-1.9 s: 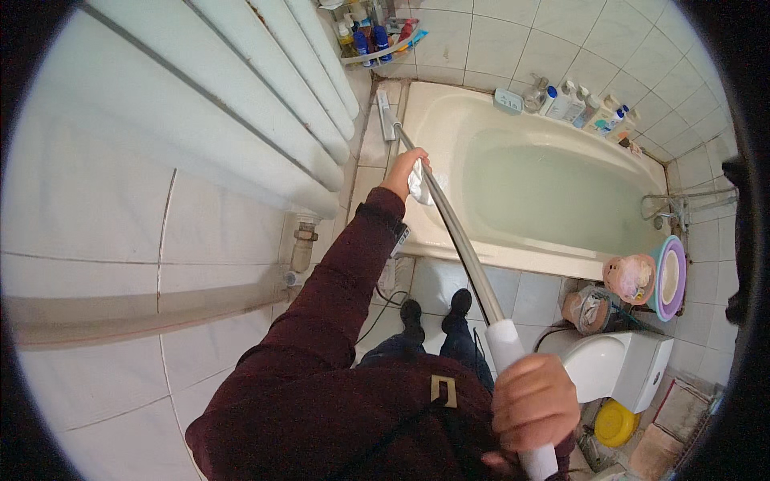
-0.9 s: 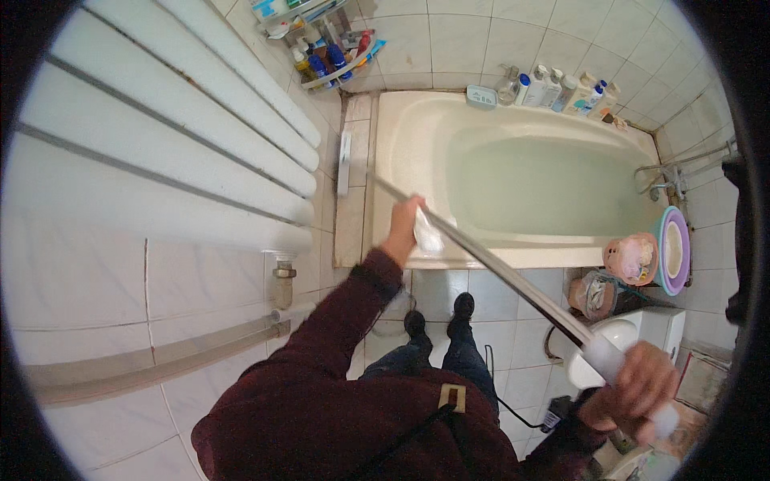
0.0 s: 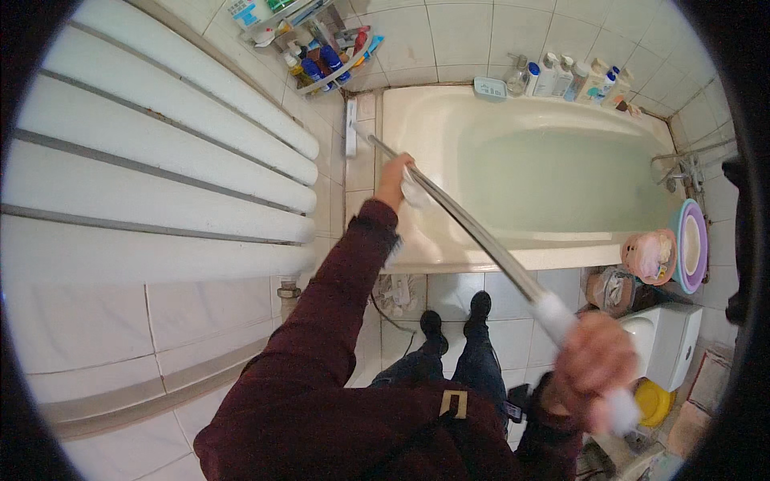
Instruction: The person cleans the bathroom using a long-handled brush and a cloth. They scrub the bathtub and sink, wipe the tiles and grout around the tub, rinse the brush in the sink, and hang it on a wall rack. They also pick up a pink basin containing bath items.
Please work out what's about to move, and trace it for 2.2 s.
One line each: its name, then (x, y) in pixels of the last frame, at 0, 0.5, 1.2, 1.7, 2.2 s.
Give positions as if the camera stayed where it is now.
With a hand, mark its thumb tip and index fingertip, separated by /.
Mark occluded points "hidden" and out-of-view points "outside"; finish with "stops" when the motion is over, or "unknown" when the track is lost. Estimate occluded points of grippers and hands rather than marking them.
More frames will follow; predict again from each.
long-handled white and steel brush: (433, 191) (438, 221) (433, 179) (451, 215) (457, 237)
white cloth: (414, 190) (429, 228) (413, 181) (429, 218) (434, 244)
left hand: (411, 159)/(412, 165) (426, 190)/(424, 197) (409, 149)/(409, 155) (421, 182)/(421, 188) (425, 202)/(428, 209)
right hand: (590, 423)/(595, 397) (626, 461)/(617, 451) (584, 386)/(584, 373) (629, 436)/(634, 415) (643, 440)/(643, 416)

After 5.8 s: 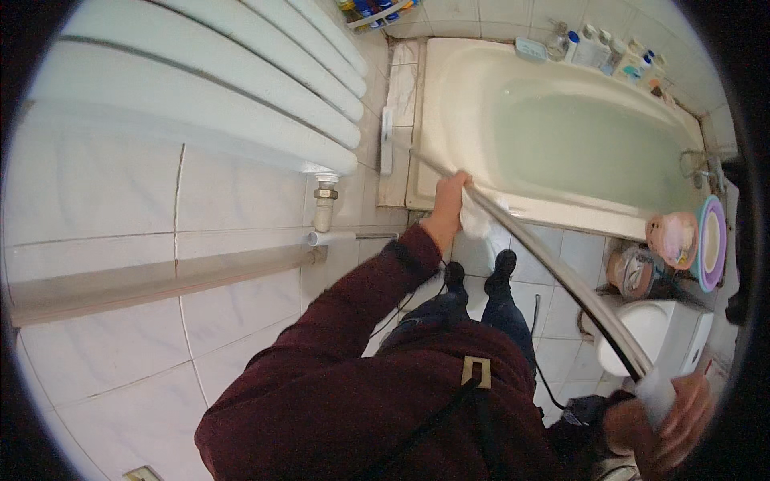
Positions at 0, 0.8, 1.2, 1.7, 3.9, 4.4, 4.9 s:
long-handled white and steel brush: (487, 206) (445, 120) (465, 113) (479, 168) (664, 417) (662, 349) (650, 376)
white cloth: (474, 219) (435, 128) (467, 140) (483, 178) (639, 409) (647, 408) (623, 448)
left hand: (468, 179)/(468, 188) (439, 99)/(438, 107) (465, 104)/(467, 112) (482, 140)/(482, 149) (673, 378)/(676, 389) (676, 386)/(674, 388) (651, 440)/(650, 437)
right hand: (631, 444)/(638, 439) (547, 394)/(566, 345) (641, 374)/(643, 371) (638, 464)/(645, 447) unknown

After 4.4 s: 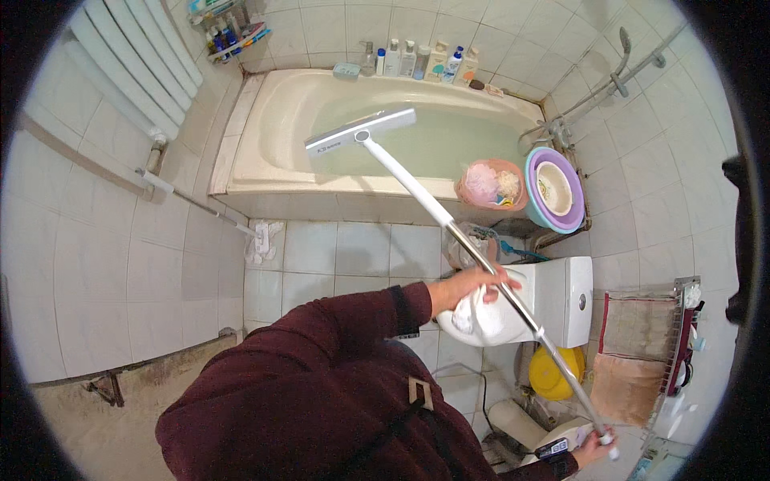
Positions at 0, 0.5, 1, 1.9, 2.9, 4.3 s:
long-handled white and steel brush: (491, 269) (499, 310) (472, 434) outside outside outside
white cloth: (474, 311) (466, 368) (445, 414) outside outside (479, 472)
left hand: (505, 273)/(506, 279) (510, 350)/(508, 350) (498, 411)/(491, 424) outside outside outside/(488, 476)
right hand: (604, 429)/(609, 427) outside outside outside outside (377, 465)/(373, 467)

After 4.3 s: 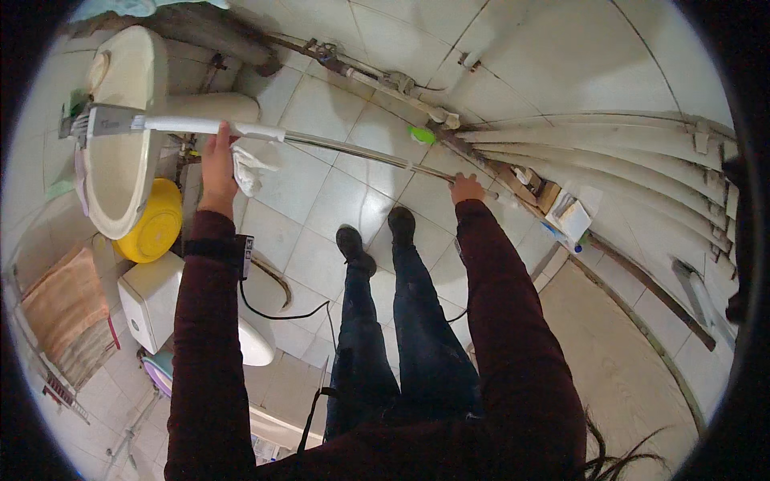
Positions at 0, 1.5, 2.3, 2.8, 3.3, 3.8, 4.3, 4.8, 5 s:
long-handled white and steel brush: (301, 138) (164, 238) hidden hidden hidden hidden hidden hidden hidden
white cloth: (249, 170) (200, 344) outside outside (340, 456) (308, 427) (325, 432) stops
left hand: (224, 124)/(235, 127) (173, 353)/(173, 332) outside outside (347, 461)/(349, 458) (319, 426)/(320, 426) (370, 425)/(373, 425) (394, 433)/(397, 432) (397, 430)/(400, 428)
right hand: (449, 185)/(458, 179) (200, 324)/(204, 305) outside outside (333, 455)/(329, 450) (308, 425)/(301, 427) (340, 430)/(333, 433) stops

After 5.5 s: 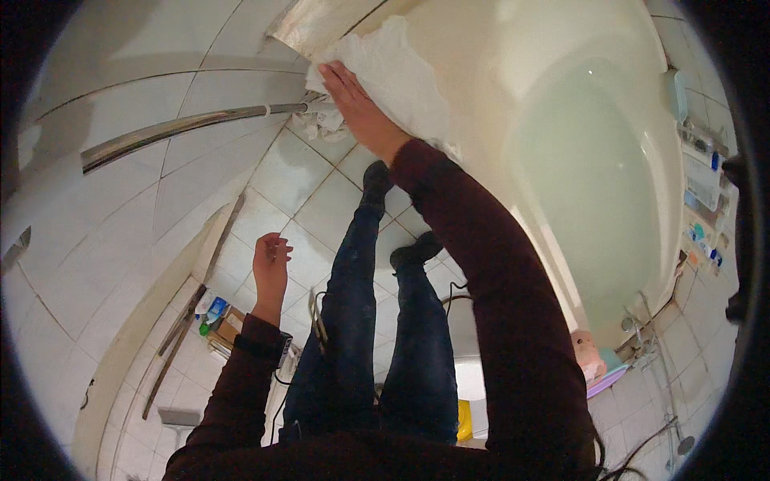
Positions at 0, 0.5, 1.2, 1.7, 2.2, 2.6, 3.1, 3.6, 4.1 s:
white cloth: (387, 82) (451, 146) (400, 72) (430, 102) (470, 39) (468, 3) outside outside outside
left hand: (283, 243)/(280, 233) (286, 260)/(284, 252) (287, 261)/(284, 252) (308, 213)/(303, 201) (382, 85)/(371, 63) (390, 88)/(373, 64) (482, 24)/outside (475, 36)/outside (471, 40)/outside
right hand: (346, 106)/(329, 81) (434, 168)/(410, 149) (399, 100)/(380, 65) (402, 131)/(445, 86) (440, 39)/(495, 38) outside/(505, 7) outside outside outside

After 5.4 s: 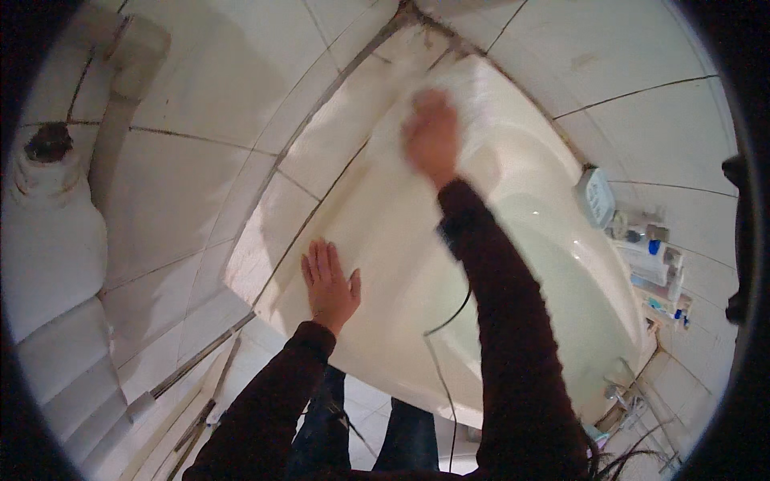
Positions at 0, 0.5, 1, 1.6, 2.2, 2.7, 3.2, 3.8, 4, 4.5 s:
white cloth: (436, 111) (470, 73) (449, 52) (539, 56) (535, 63) (568, 35) (498, 39) (433, 52) (415, 77) (446, 52)
right hand: (408, 128)/(416, 105) (471, 67)/(480, 60) (418, 57)/(437, 42) (567, 55)/(568, 38) (545, 82)/(527, 56) (553, 41)/(538, 17) (504, 35)/(499, 29) (423, 76)/(439, 67) (394, 122)/(402, 110) (414, 55)/(431, 40)

